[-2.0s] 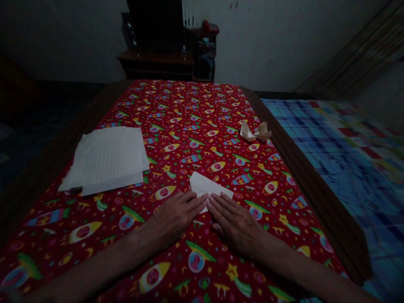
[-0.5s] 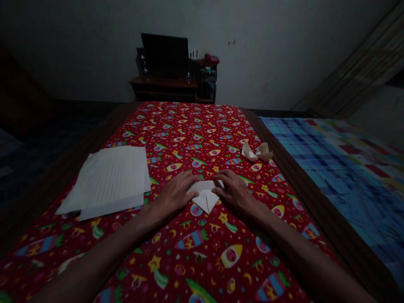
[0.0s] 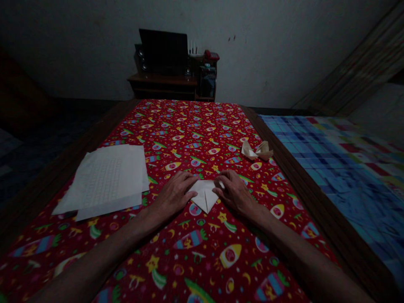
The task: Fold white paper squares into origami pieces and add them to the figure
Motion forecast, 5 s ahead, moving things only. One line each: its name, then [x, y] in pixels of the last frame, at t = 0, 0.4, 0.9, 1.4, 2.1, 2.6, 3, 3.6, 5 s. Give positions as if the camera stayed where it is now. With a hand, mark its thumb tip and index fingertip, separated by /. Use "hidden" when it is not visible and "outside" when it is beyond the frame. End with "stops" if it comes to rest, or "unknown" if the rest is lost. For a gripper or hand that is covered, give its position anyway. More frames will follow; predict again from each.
folded white paper: [206, 194] [206, 193] [206, 194] [205, 195] [205, 195] [205, 194] [206, 194] [207, 194] [206, 179]
left hand: [195, 190]/[200, 180] [196, 191]/[199, 182] [193, 192]/[197, 175] [197, 188]/[194, 190] [199, 192]/[197, 193] [194, 198]/[196, 196] [186, 205]/[199, 194] [201, 221]/[206, 198] [192, 177]/[192, 182]
right hand: [216, 189]/[215, 183] [215, 189]/[214, 180] [215, 192]/[213, 178] [214, 189]/[215, 189] [213, 193]/[213, 190] [217, 196]/[212, 194] [226, 204]/[216, 198] [223, 215]/[215, 197] [228, 180]/[224, 181]

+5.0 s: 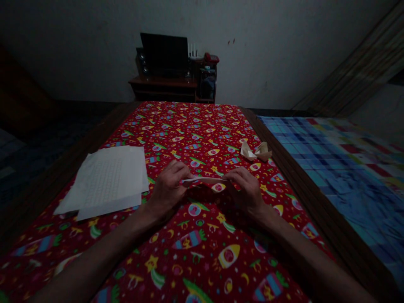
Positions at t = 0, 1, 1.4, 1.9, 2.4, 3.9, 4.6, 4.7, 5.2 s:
folded white paper: [205, 179] [205, 194] [206, 195] [207, 195] [207, 193] [203, 194] stops
left hand: [191, 178]/[190, 183] [192, 202]/[187, 204] [191, 194]/[186, 199] [196, 205]/[208, 198] [201, 219]/[213, 203] [182, 205]/[179, 211] [184, 206]/[183, 210] [186, 206]/[186, 208] [186, 201]/[190, 200]
right hand: [227, 180]/[223, 181] [224, 199]/[226, 204] [223, 195]/[225, 201] [222, 196]/[226, 200] [224, 195]/[226, 196] [211, 204]/[207, 203] [211, 206]/[209, 206] stops

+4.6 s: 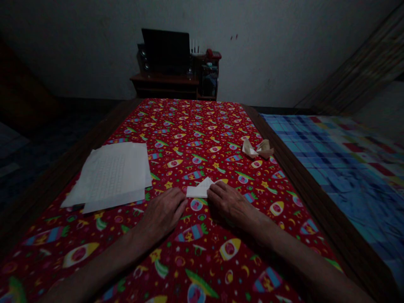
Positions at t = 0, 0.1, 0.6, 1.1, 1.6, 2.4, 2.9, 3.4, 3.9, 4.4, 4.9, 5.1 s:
left hand: [186, 201]/[186, 205] [188, 201]/[188, 203] [188, 196]/[192, 196] [195, 196]/[193, 198] [193, 193]/[188, 199] [194, 191]/[191, 190] [200, 206]/[212, 198] [196, 206]/[214, 199] [195, 205]/[215, 199] [197, 205]/[217, 199] [197, 204]/[218, 197] [198, 205]/[214, 200]
right hand: [213, 201]/[210, 201] [212, 201]/[210, 201] [213, 201]/[212, 202] [219, 198]/[221, 201] [220, 195]/[224, 201] [220, 195]/[223, 200] [219, 195]/[224, 200] [225, 201]/[217, 191] [232, 186]/[230, 187] [226, 191]/[228, 194] [227, 192]/[229, 194] [224, 202]/[216, 191]

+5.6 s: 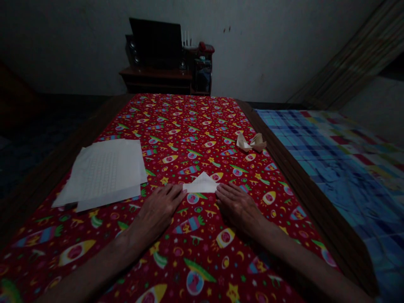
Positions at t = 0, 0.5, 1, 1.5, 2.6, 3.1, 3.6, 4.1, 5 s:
folded white paper: [203, 184] [198, 184] [199, 175] [196, 179] [202, 187] stops
left hand: [170, 202]/[187, 193] [171, 197]/[183, 192] [186, 191]/[185, 179] [196, 188]/[203, 187] [190, 189]/[201, 176] [192, 190]/[202, 177] [193, 193]/[199, 191] [198, 200]/[202, 199] [191, 187]/[192, 189]
right hand: [220, 201]/[215, 197] [205, 193]/[204, 192] [209, 185]/[206, 184] [205, 185]/[202, 183] [208, 186]/[205, 179] [214, 191]/[204, 182] [214, 191]/[212, 191] [215, 193]/[209, 191] [213, 189]/[211, 190]

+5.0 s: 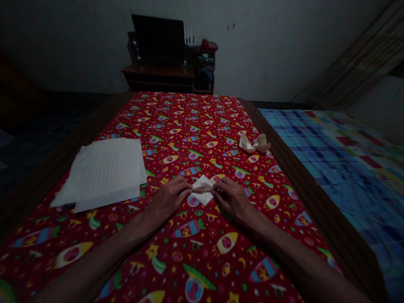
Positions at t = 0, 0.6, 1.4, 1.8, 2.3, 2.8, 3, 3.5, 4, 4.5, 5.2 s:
folded white paper: [203, 190] [203, 190] [205, 190] [205, 189] [203, 190] [203, 190] [204, 189] [200, 174] [201, 188] stops
left hand: [192, 189]/[193, 191] [192, 184]/[189, 189] [203, 206]/[210, 190] [204, 211]/[210, 192] [186, 208]/[195, 191] [195, 186]/[190, 190] [195, 184]/[190, 193] [203, 190]/[201, 190] [190, 189]/[202, 182] [193, 197]/[201, 192] [191, 199]/[200, 187]
right hand: [214, 191]/[213, 193] [214, 186]/[215, 191] [212, 184]/[215, 187] [214, 189]/[210, 185] [216, 209]/[210, 191] [216, 202]/[209, 192] [212, 201]/[209, 188] [203, 182]/[197, 186] [211, 181]/[212, 191] [213, 182]/[214, 185] [211, 194]/[208, 194]

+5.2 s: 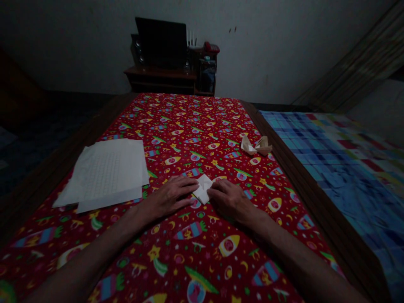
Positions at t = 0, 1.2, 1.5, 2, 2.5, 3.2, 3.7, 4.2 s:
left hand: [193, 201]/[202, 189] [199, 191]/[198, 191] [199, 192]/[195, 189] [195, 188]/[194, 189] [192, 183]/[191, 186] [193, 190]/[188, 194] [192, 186]/[191, 192] [198, 196]/[208, 189]
right hand: [213, 196]/[210, 195] [213, 189]/[212, 191] [213, 185]/[214, 189] [212, 189]/[214, 192] [213, 185]/[215, 191] [211, 187]/[213, 190] stops

